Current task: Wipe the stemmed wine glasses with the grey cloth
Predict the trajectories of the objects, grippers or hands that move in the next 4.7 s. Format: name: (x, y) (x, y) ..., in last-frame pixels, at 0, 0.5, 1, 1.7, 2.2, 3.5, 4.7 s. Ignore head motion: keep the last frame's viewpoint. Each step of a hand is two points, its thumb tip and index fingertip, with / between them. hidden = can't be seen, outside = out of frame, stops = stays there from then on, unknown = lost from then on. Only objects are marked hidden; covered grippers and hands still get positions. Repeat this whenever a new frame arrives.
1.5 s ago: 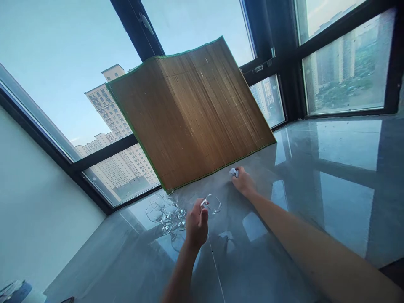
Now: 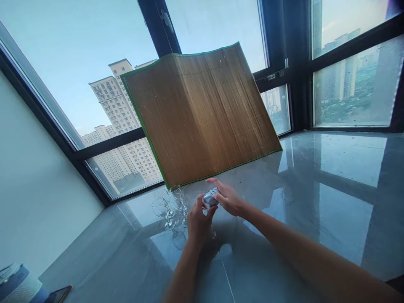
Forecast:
grey cloth: (211, 198) (210, 193) (209, 202) (211, 202) (211, 198) (214, 190) (218, 184)
right hand: (216, 195)/(207, 183) (213, 192)/(214, 171) (214, 200)/(205, 187) (210, 216)/(203, 187) (208, 195)/(205, 187) (212, 185)/(216, 174) (217, 186)/(218, 173)

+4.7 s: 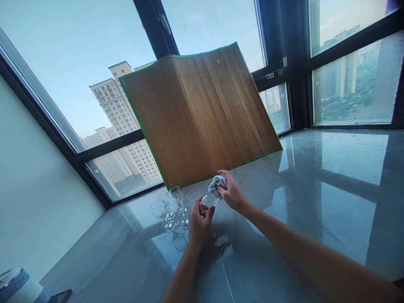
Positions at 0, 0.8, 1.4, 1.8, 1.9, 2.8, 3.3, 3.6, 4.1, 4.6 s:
grey cloth: (218, 185) (211, 202) (208, 203) (208, 202) (208, 202) (232, 183) (234, 181) (245, 173) (211, 197) (212, 192)
clear stemmed wine glass: (209, 200) (192, 200) (197, 202) (200, 201) (201, 200) (227, 181) stops
clear stemmed wine glass: (179, 212) (179, 212) (179, 212) (179, 212) (179, 212) (179, 212) (178, 211) (182, 206) (202, 205) (204, 209)
left hand: (212, 204)/(205, 198) (187, 202)/(188, 193) (192, 199)/(196, 195) (194, 198)/(200, 194) (195, 198)/(203, 193) (185, 206)/(168, 207) (182, 207)/(170, 209) (186, 206)/(177, 204) (209, 208)/(201, 196) (209, 212)/(202, 198)
right hand: (217, 186)/(218, 173) (212, 204)/(209, 191) (207, 214)/(204, 189) (205, 214)/(204, 191) (206, 214)/(204, 192) (226, 188)/(231, 176) (232, 186)/(235, 174) (242, 175)/(248, 165) (212, 205)/(208, 185) (212, 193)/(212, 180)

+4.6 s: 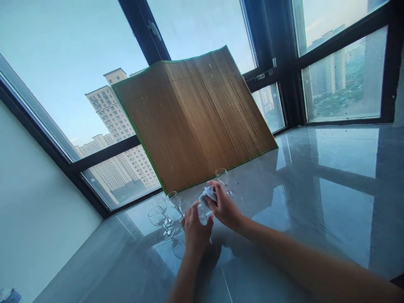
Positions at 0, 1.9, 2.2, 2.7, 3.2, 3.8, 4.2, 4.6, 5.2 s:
grey cloth: (208, 195) hidden (206, 212) (206, 206) (206, 203) stops
left hand: (207, 216)/(200, 203) (198, 222)/(198, 204) (203, 219)/(200, 203) (209, 214)/(200, 201) (210, 211)/(203, 200) (196, 206)/(196, 203) (195, 206)/(190, 199) (190, 207)/(185, 199) (188, 208)/(187, 202)

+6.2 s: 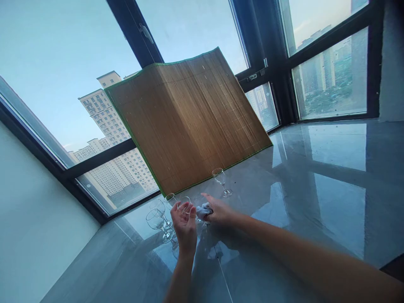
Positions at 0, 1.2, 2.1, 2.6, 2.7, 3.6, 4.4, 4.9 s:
grey cloth: (204, 210) (210, 209) (236, 193) (244, 215) (243, 215) (245, 212) (241, 211) (232, 213)
clear stemmed wine glass: (191, 210) (208, 213) (232, 192) (227, 192) stops
clear stemmed wine glass: (158, 223) (158, 223) (158, 223) (158, 216) (160, 215) (182, 216) (191, 211) (205, 211)
left hand: (192, 207)/(181, 203) (191, 213)/(179, 203) (163, 217)/(149, 227) (174, 215)/(158, 220) (174, 217)/(159, 219) (187, 216)/(175, 209) (196, 213)/(187, 204) (208, 216)/(200, 202)
right hand: (203, 218)/(198, 194) (209, 213)/(203, 194) (234, 198)/(237, 182) (249, 223)/(242, 206) (248, 223)/(240, 205) (248, 220)/(243, 203) (246, 221)/(240, 204) (242, 225)/(230, 209)

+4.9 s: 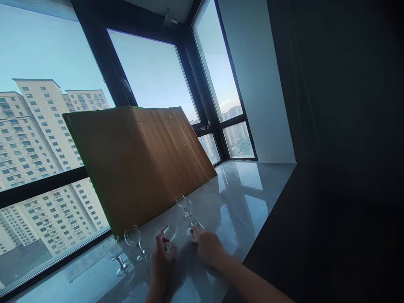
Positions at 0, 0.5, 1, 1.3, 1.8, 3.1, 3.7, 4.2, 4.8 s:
grey cloth: (193, 232) (189, 225) (163, 224) (158, 231) (164, 229) (165, 235) (167, 235) (164, 236) (166, 231)
clear stemmed wine glass: (169, 236) (173, 234) (160, 235) (152, 239) (159, 238) (158, 240) (160, 239) (158, 240) (155, 238)
left hand: (172, 241)/(165, 229) (174, 242)/(167, 229) (161, 243)/(157, 231) (155, 248)/(145, 237) (157, 252)/(155, 236) (154, 249)/(157, 234) (155, 248)/(160, 232) (154, 252)/(157, 236) (153, 252)/(149, 237)
right hand: (200, 241)/(191, 229) (194, 233)/(187, 226) (170, 229)/(161, 218) (165, 239)/(159, 225) (168, 226)/(164, 232) (168, 232)/(171, 215) (172, 234)/(169, 220) (164, 242)/(165, 226) (168, 228)/(169, 222)

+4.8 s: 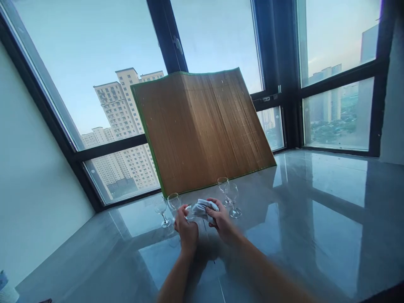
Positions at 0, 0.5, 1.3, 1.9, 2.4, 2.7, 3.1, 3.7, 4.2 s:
grey cloth: (204, 209) (204, 210) (194, 241) (198, 224) (201, 224) (199, 226) (198, 218) (207, 204) (202, 210)
clear stemmed wine glass: (193, 212) (185, 208) (193, 211) (212, 198) (214, 194) stops
clear stemmed wine glass: (175, 205) (175, 205) (177, 207) (178, 206) (181, 207) (182, 206) (189, 206) (199, 210) (194, 210)
left hand: (190, 221)/(187, 207) (189, 213)/(182, 206) (180, 213)/(174, 211) (179, 209)/(178, 210) (183, 209)/(181, 211) (183, 209)/(182, 211) (186, 213)/(185, 210) (192, 214)/(196, 214) (186, 214)/(189, 210)
right hand: (206, 207)/(207, 201) (207, 210)/(206, 204) (198, 242)/(186, 229) (205, 222)/(202, 216) (209, 226)/(197, 203) (200, 233)/(196, 209) (203, 223)/(202, 195) (210, 210)/(207, 187) (205, 214)/(204, 195)

